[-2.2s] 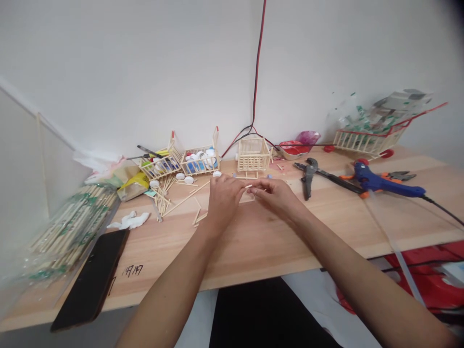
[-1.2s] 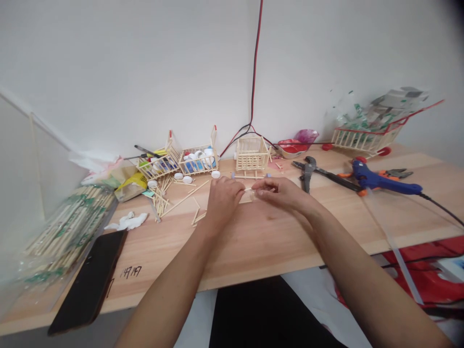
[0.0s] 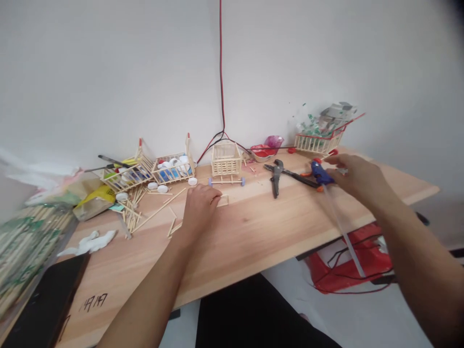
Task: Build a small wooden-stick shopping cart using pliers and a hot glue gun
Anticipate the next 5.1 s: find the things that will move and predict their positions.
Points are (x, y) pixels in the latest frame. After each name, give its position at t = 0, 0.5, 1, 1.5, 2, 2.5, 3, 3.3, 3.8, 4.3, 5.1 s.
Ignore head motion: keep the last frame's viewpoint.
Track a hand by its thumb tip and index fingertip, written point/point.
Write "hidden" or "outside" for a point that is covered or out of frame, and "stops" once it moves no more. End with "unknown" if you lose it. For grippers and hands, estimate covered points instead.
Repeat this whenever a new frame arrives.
blue hot glue gun: (323, 175) (325, 175) (327, 176) (353, 161) (267, 181) (254, 185) (254, 187) (254, 188) (252, 189) stops
right hand: (324, 170)/(321, 163) (328, 180)/(324, 169) (330, 183)/(331, 175) (335, 173)/(331, 167) (260, 190)/(256, 189) (252, 188)/(245, 195) (255, 192)/(251, 206) (254, 192)/(252, 208) (253, 193)/(255, 212) (252, 193)/(259, 215) (252, 193)/(260, 213)

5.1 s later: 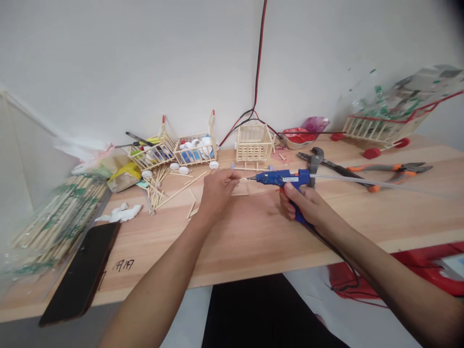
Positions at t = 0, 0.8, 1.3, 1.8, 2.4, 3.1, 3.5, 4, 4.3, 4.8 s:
blue hot glue gun: (289, 180) (291, 180) (291, 179) (291, 179) (294, 180) (292, 177) (314, 151) (387, 170) (404, 169) (392, 169)

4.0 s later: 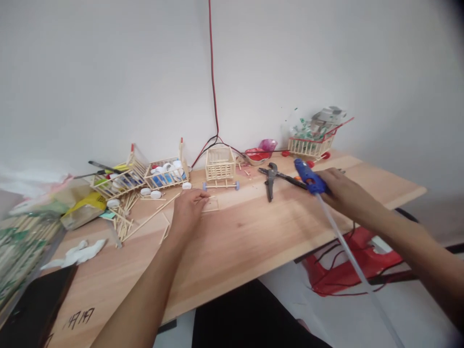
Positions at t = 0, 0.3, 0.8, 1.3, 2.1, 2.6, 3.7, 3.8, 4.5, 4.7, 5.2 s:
blue hot glue gun: (311, 179) (326, 176) (322, 177) stops
right hand: (313, 188)/(310, 181) (330, 180)/(326, 175) (329, 181)/(321, 172) (278, 188)/(272, 186) (218, 205)/(222, 210) stops

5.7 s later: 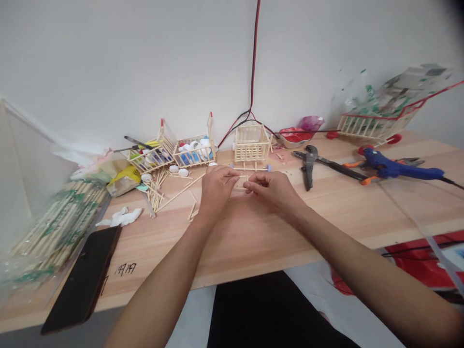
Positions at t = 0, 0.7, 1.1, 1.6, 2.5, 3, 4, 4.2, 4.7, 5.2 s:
left hand: (237, 177)/(241, 177) (237, 177)/(241, 178) (238, 176)/(243, 177) (209, 157)/(215, 152) (237, 174)/(240, 172) (236, 175)/(240, 176) (236, 177)/(239, 178) (236, 177)/(239, 179) (235, 175)/(239, 175) (237, 177)/(240, 178)
right hand: (245, 184)/(248, 191) (245, 184)/(248, 192) (245, 183)/(248, 192) (251, 179)/(252, 187) (250, 181)/(251, 189) (248, 181)/(251, 189) (249, 182)/(253, 191) (249, 181)/(253, 191) (251, 176)/(248, 179) (251, 178)/(249, 182)

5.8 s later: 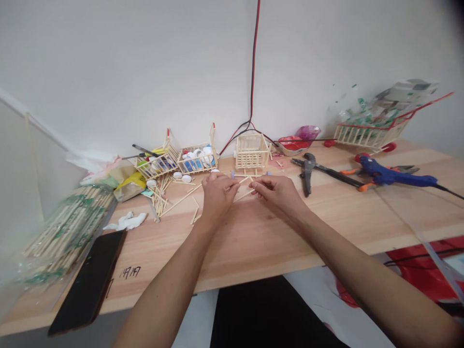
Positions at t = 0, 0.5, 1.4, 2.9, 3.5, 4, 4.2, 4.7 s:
small rectangular wooden-stick frame: (241, 188) (241, 188) (243, 192) (249, 175) (249, 174) (244, 184) (242, 187) (243, 189)
left hand: (239, 184)/(242, 185) (241, 184)/(244, 183) (243, 186)/(246, 187) (226, 169)/(229, 171) (233, 177)/(235, 179) (242, 179)/(243, 173) (241, 181)/(244, 173) (243, 182)/(246, 181)
right hand: (252, 185)/(251, 190) (253, 185)/(252, 191) (252, 188)/(252, 196) (267, 170)/(264, 175) (268, 170)/(264, 174) (255, 180)/(252, 183) (252, 182)/(249, 185) (251, 185)/(246, 185)

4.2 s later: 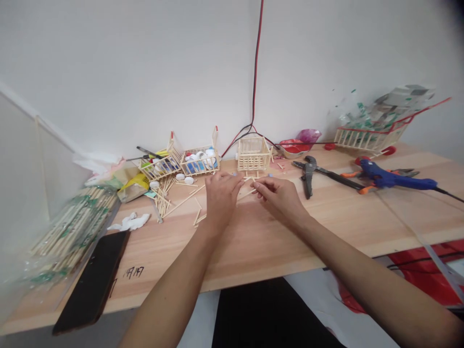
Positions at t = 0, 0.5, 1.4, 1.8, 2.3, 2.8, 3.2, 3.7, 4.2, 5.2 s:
left hand: (243, 182)/(246, 175) (245, 184)/(248, 183) (245, 185)/(247, 186) (246, 186)/(248, 187) (247, 187)/(249, 188) (247, 188)/(249, 191) stops

